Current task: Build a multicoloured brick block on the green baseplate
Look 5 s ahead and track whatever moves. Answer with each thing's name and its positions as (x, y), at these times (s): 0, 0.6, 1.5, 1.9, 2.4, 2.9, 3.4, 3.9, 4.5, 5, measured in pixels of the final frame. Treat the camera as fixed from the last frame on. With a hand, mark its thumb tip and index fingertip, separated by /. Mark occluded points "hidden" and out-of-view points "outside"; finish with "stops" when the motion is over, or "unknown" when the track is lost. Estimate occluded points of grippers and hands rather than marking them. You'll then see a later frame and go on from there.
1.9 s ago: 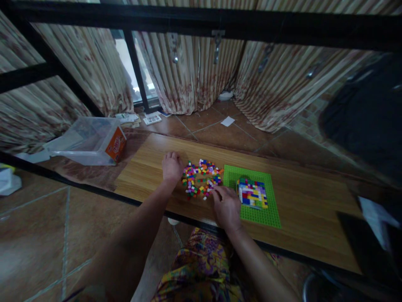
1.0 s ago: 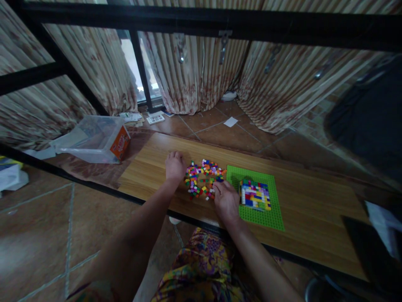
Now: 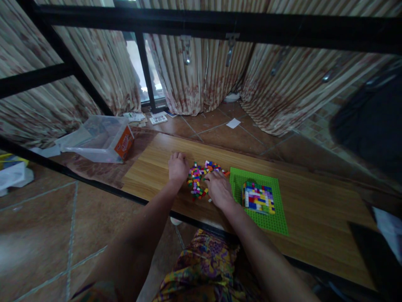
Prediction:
small yellow brick: hidden hidden hidden hidden hidden (214, 185) (257, 199) (265, 204) (262, 203) (260, 204)
right hand: (206, 181)/(204, 182) (207, 180)/(203, 183) (209, 180)/(204, 178) (208, 180)/(204, 180) (209, 179)/(202, 181) (215, 185)/(215, 187) (262, 206)/(257, 203) (269, 207)/(263, 205) (265, 206)/(260, 205) (265, 210)/(260, 206)

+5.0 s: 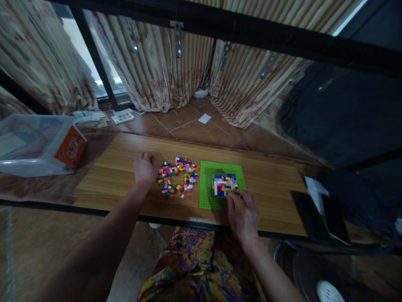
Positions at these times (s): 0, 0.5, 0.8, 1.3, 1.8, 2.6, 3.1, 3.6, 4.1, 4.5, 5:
small white brick: (182, 196) (182, 196) (182, 196) (182, 198) (225, 197) (225, 192) (225, 192) hidden hidden hidden hidden
small pale brick: hidden hidden hidden hidden hidden hidden hidden hidden hidden (191, 193) (228, 196)
right hand: (231, 197)/(227, 193) (208, 214)/(203, 211) (190, 204)/(185, 202) (185, 198)/(181, 202) (227, 200)/(223, 197) (227, 193)/(226, 191) (228, 197)/(225, 194) (233, 203)/(230, 197) (196, 195)/(191, 193) (194, 194)/(191, 196) (231, 200)/(227, 198)

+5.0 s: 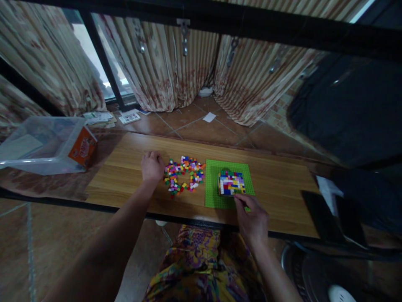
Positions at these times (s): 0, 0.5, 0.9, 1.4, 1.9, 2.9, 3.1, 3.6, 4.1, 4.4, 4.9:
small pink brick: hidden hidden hidden hidden hidden (205, 201) (223, 199) (232, 191) (232, 192) (232, 193) hidden
right hand: (237, 199)/(233, 197) (236, 194)/(233, 192) (237, 197)/(234, 194) (237, 200)/(233, 194) (222, 208)/(216, 203) (208, 203)/(204, 203) (225, 202)/(222, 201) (234, 195)/(231, 192) (234, 196)/(231, 194) (234, 198)/(231, 193) (232, 200)/(230, 195)

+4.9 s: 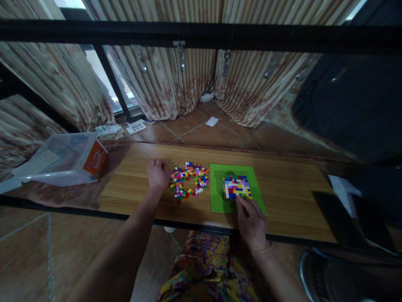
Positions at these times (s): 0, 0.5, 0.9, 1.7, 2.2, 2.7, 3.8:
small toy brick: hidden hidden hidden hidden (202, 178) (223, 183) (226, 182)
left hand: (163, 166)/(166, 165) (171, 164)/(174, 164) (207, 171)/(207, 171) (195, 178)/(197, 180) (202, 179)/(205, 179) (223, 185)/(224, 184) (227, 184)/(225, 185)
right hand: (238, 203)/(236, 198) (256, 202)/(253, 194) (275, 188)/(272, 186) stops

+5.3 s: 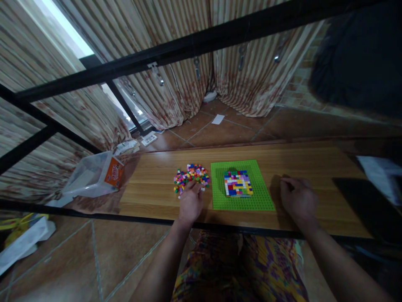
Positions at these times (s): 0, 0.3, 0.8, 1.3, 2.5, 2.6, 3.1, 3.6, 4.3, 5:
small red brick: hidden hidden hidden hidden hidden hidden hidden hidden (189, 179) (229, 184)
left hand: (201, 190)/(206, 188) (204, 188)/(208, 187) (217, 190)/(221, 189) (191, 186)/(195, 184) (203, 176)/(203, 176) (206, 177)/(205, 177) (197, 180)/(192, 179) (189, 179)/(185, 180) (192, 181)/(194, 182) (228, 186)/(230, 185)

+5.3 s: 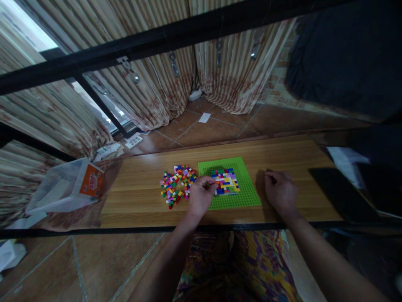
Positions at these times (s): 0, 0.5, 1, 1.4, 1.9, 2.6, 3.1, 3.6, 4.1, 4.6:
small blue brick: hidden hidden hidden hidden hidden (186, 180) (216, 180) (216, 180) (216, 182) hidden
left hand: (216, 185)/(216, 184) (216, 185)/(213, 183) (216, 179)/(213, 179) (217, 179)/(212, 179) (189, 185)/(192, 183) (188, 186)/(191, 185) (216, 187)/(221, 188) (217, 186)/(221, 189) (218, 190)/(221, 190) (191, 194)/(196, 189)

